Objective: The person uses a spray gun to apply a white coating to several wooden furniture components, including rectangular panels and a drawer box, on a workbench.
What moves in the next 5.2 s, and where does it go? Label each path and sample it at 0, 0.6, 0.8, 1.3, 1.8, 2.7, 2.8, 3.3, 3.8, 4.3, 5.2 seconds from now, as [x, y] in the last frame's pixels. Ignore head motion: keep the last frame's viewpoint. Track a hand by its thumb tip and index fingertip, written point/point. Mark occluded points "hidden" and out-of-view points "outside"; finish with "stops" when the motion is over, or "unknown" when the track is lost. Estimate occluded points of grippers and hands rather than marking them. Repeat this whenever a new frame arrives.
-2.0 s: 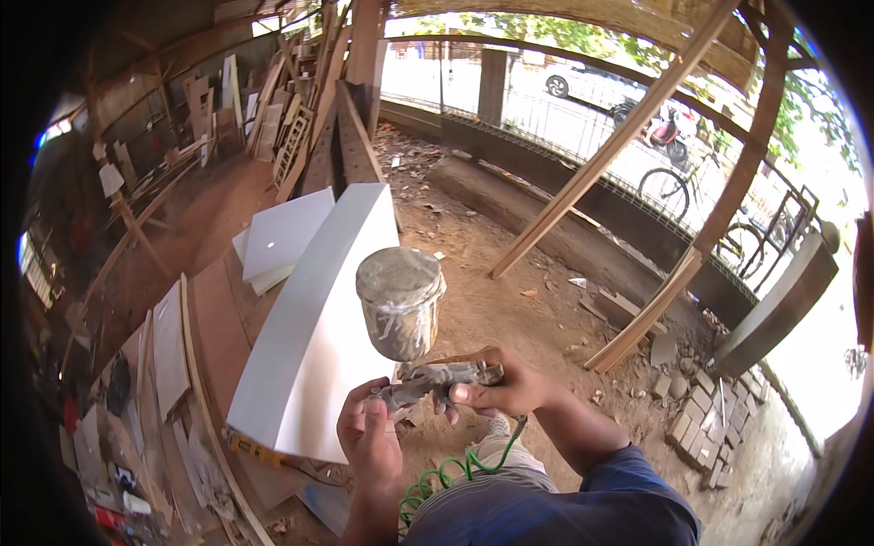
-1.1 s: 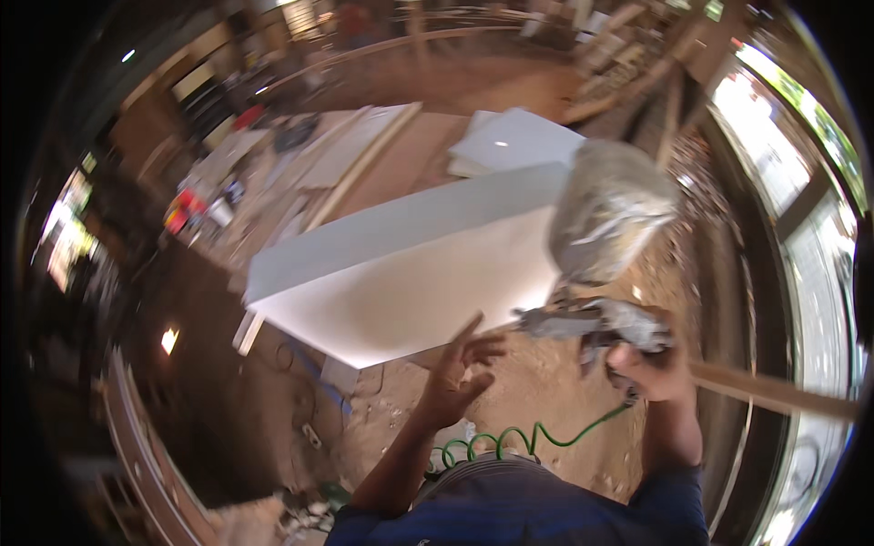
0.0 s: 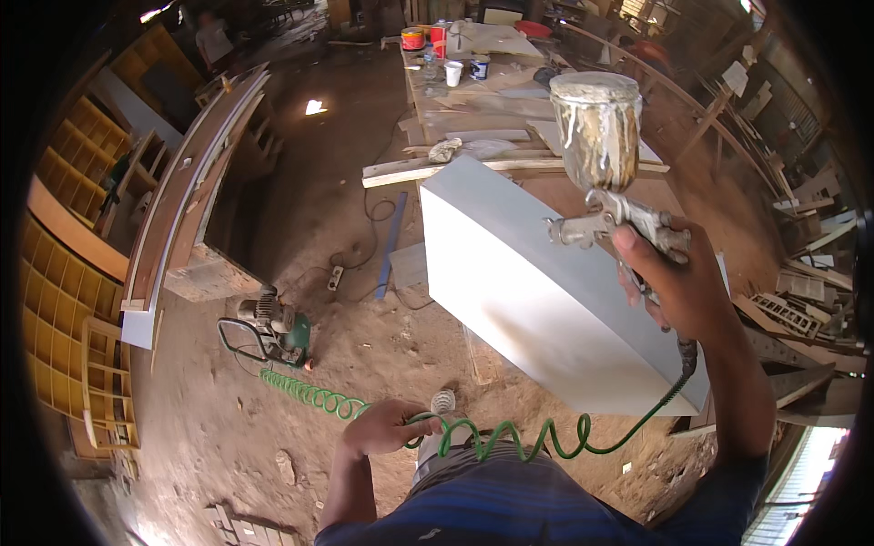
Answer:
paint-covered spray gun with cup: [608, 198] [533, 124] [543, 132] [627, 222] [699, 300] [754, 395] [754, 398] [758, 392] [723, 331] [669, 237] [559, 138]
green coiled air hose: [444, 431] [410, 422] [412, 421] [456, 449] [488, 470] [538, 492] [535, 490] [538, 489] [507, 466] [452, 415] [418, 384]
left hand: [437, 425]/[432, 427] [399, 414]/[396, 419] [402, 413]/[393, 420] [446, 445]/[443, 443] [484, 469]/[478, 467] [535, 493]/[538, 489] [530, 494]/[534, 490] [543, 491]/[539, 487] [510, 466]/[509, 461] [448, 409]/[451, 408] [407, 373]/[410, 372]
right hand: [618, 236]/[626, 264] [530, 145]/[541, 178] [543, 154]/[552, 183] [634, 256]/[634, 282] [703, 333]/[696, 355] [750, 430]/[744, 420] [750, 433]/[745, 420] [755, 427]/[752, 411] [726, 378]/[722, 356] [665, 281]/[657, 289] [559, 167]/[567, 204]

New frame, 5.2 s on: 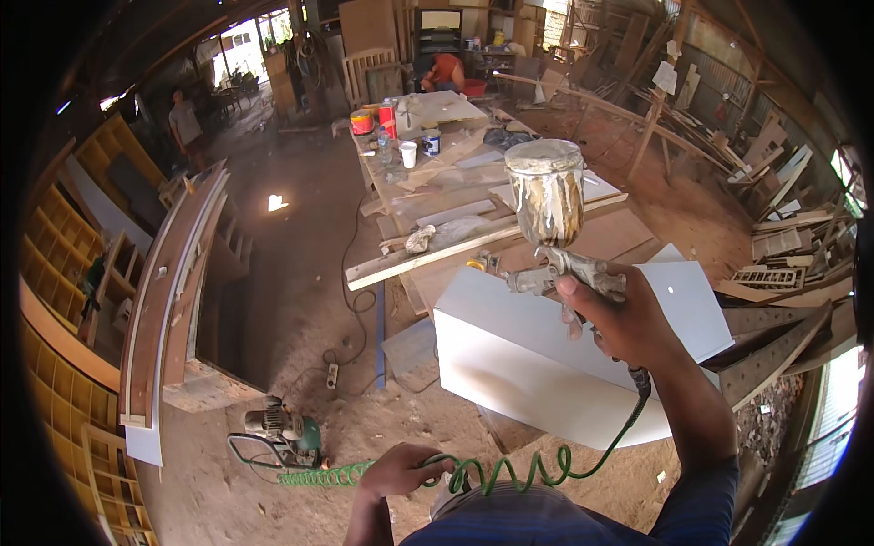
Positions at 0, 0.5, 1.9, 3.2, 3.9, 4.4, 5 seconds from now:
paint-covered spray gun with cup: [557, 250] [632, 296] [775, 375] [555, 244] [579, 246] [698, 316] [766, 364]
green coiled air hose: [457, 472] [497, 490] [617, 513] [467, 477] [472, 470] [550, 479] [632, 491]
left hand: [448, 467]/[448, 464] [489, 487]/[489, 482] [619, 509]/[607, 510] [458, 472]/[460, 470] [467, 464]/[464, 465] [548, 473]/[548, 471] [637, 485]/[631, 488]
right hand: [564, 282]/[572, 306] [640, 329]/[642, 347] [774, 397]/[767, 402] [555, 279]/[568, 299] [574, 275]/[591, 296] [700, 341]/[699, 357] [768, 387]/[761, 389]

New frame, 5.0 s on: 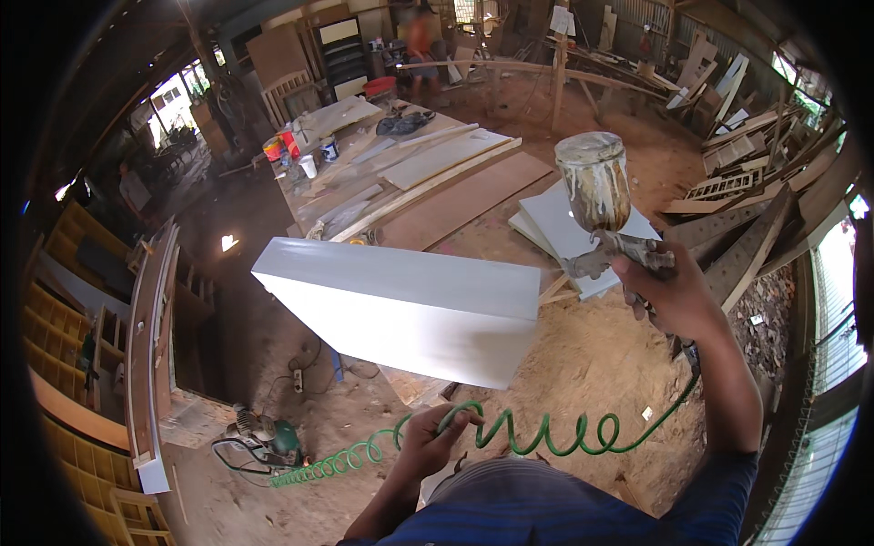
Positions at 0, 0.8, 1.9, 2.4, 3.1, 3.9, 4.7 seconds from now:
paint-covered spray gun with cup: [608, 235] [538, 210] [272, 184] [331, 185] [571, 223] [588, 244] [643, 254]
green coiled air hose: [471, 420] [415, 409] [273, 376] [299, 381] [425, 410] [448, 426] [465, 424]
left hand: [466, 413]/[477, 419] [402, 404]/[418, 407] [263, 372]/[277, 376] [287, 377]/[301, 381] [409, 402]/[423, 407] [430, 419]/[445, 424] [452, 416]/[462, 421]
right hand: [617, 263]/[627, 273] [540, 237]/[567, 246] [268, 201]/[296, 212] [327, 198]/[357, 214] [575, 250]/[599, 249] [600, 276]/[617, 272] [653, 286]/[670, 286]

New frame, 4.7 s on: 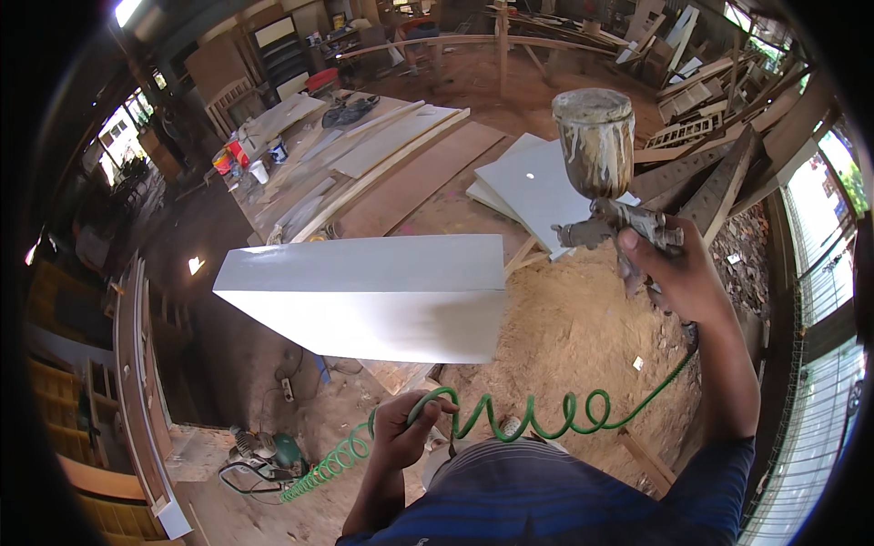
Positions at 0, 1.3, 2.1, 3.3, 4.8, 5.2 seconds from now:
paint-covered spray gun with cup: [608, 205] [577, 200] [607, 253] [235, 222] [599, 274] [650, 228]
green coiled air hose: [451, 408] [445, 415] [393, 411] [262, 400] [411, 413] [491, 411]
left hand: [435, 403]/[447, 405] [430, 411]/[445, 410] [383, 405]/[395, 405] [254, 391]/[271, 391] [404, 406]/[414, 406] [490, 404]/[491, 407]
right hand: [623, 237]/[641, 236] [591, 237]/[597, 240] [613, 303]/[629, 287] [232, 248]/[259, 255] [605, 307]/[608, 303] [646, 269]/[634, 248]

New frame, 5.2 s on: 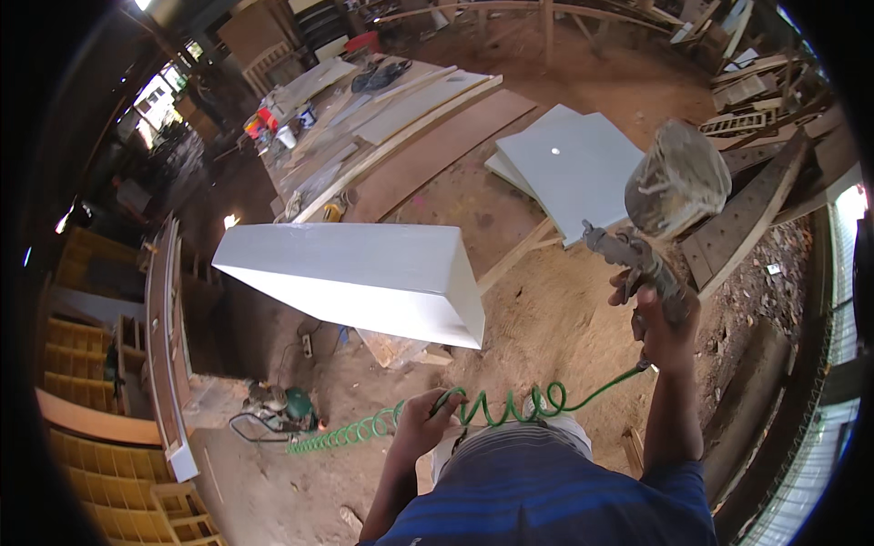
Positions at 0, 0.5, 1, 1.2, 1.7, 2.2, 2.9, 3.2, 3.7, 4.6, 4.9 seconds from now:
paint-covered spray gun with cup: [653, 235] [649, 330] [711, 355] [723, 324] [723, 270] [716, 235] [710, 228] [713, 234] [711, 234] [629, 213] [611, 230]
green coiled air hose: [457, 405] [473, 445] [535, 435] [568, 406] [599, 350] [586, 294] [592, 270] [593, 276] [598, 272] [629, 248] [593, 260]
white panel with edge strip: [574, 169] [574, 169] [574, 169] [574, 169] [574, 169] [574, 169] [579, 185] [580, 189] [576, 192] [594, 169] [594, 169]
left hand: [456, 398]/[460, 401] [472, 441]/[463, 446] [530, 407]/[520, 409] [557, 365]/[551, 368] [533, 269]/[534, 273] [541, 238]/[542, 246] [532, 231]/[538, 241] [532, 253]/[541, 260] [536, 268]/[537, 268] [653, 214]/[625, 179] [623, 239]/[596, 207]
right hand: [636, 287]/[632, 256] [626, 371]/[632, 344] [686, 384]/[693, 360] [703, 354]/[707, 333] [713, 295]/[710, 282] [705, 259]/[703, 248] [699, 247]/[696, 236] [701, 254]/[699, 243] [699, 250]/[698, 238] [634, 248]/[628, 232] [653, 251]/[638, 231]

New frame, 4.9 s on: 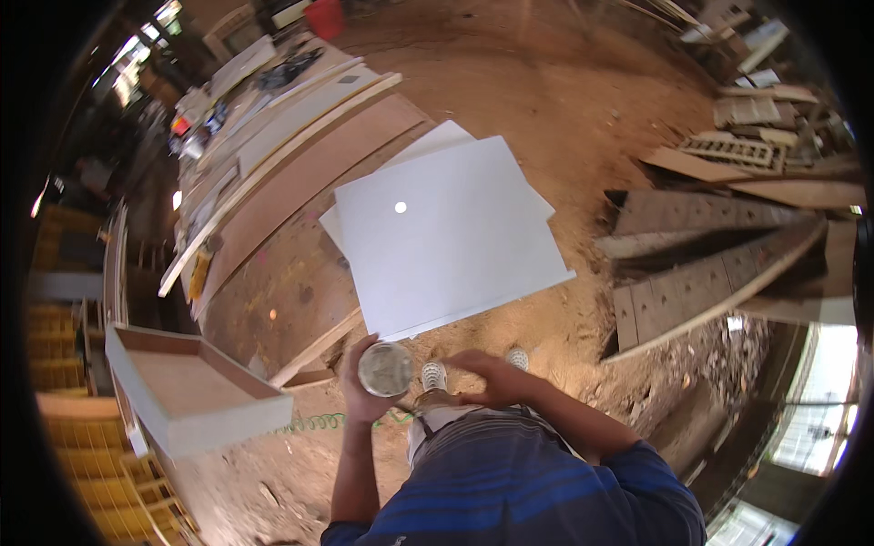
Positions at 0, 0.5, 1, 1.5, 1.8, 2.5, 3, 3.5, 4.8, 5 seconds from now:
paint-covered spray gun with cup: [386, 373] [360, 408] [357, 407] [376, 410] [369, 401] [386, 388] [370, 454] [371, 458] [409, 361] [401, 349]
green coiled air hose: [328, 420] [328, 432] [314, 430] [313, 423] [302, 420] [293, 437] [257, 472] [233, 469] [309, 440] [314, 440]
white panel with edge strip: [449, 236] [449, 236] [450, 235] [446, 221] [448, 215] [435, 219] stops
left hand: [407, 381]/[375, 339] [382, 411]/[352, 388] [378, 409]/[347, 386] [398, 414]/[362, 385] [389, 410]/[352, 375] [377, 403]/[351, 361] [359, 476]/[345, 438] [309, 458]/[308, 434] [305, 446]/[307, 446] [306, 443]/[307, 442]
right hand: [460, 395]/[451, 361] [602, 267]/[589, 275] [612, 263]/[593, 276] [608, 210]/[594, 228] [603, 199]/[598, 215] [377, 427]/[375, 401] [352, 459]/[353, 456] [345, 461]/[354, 451] [386, 371]/[394, 367] [381, 362]/[388, 359]

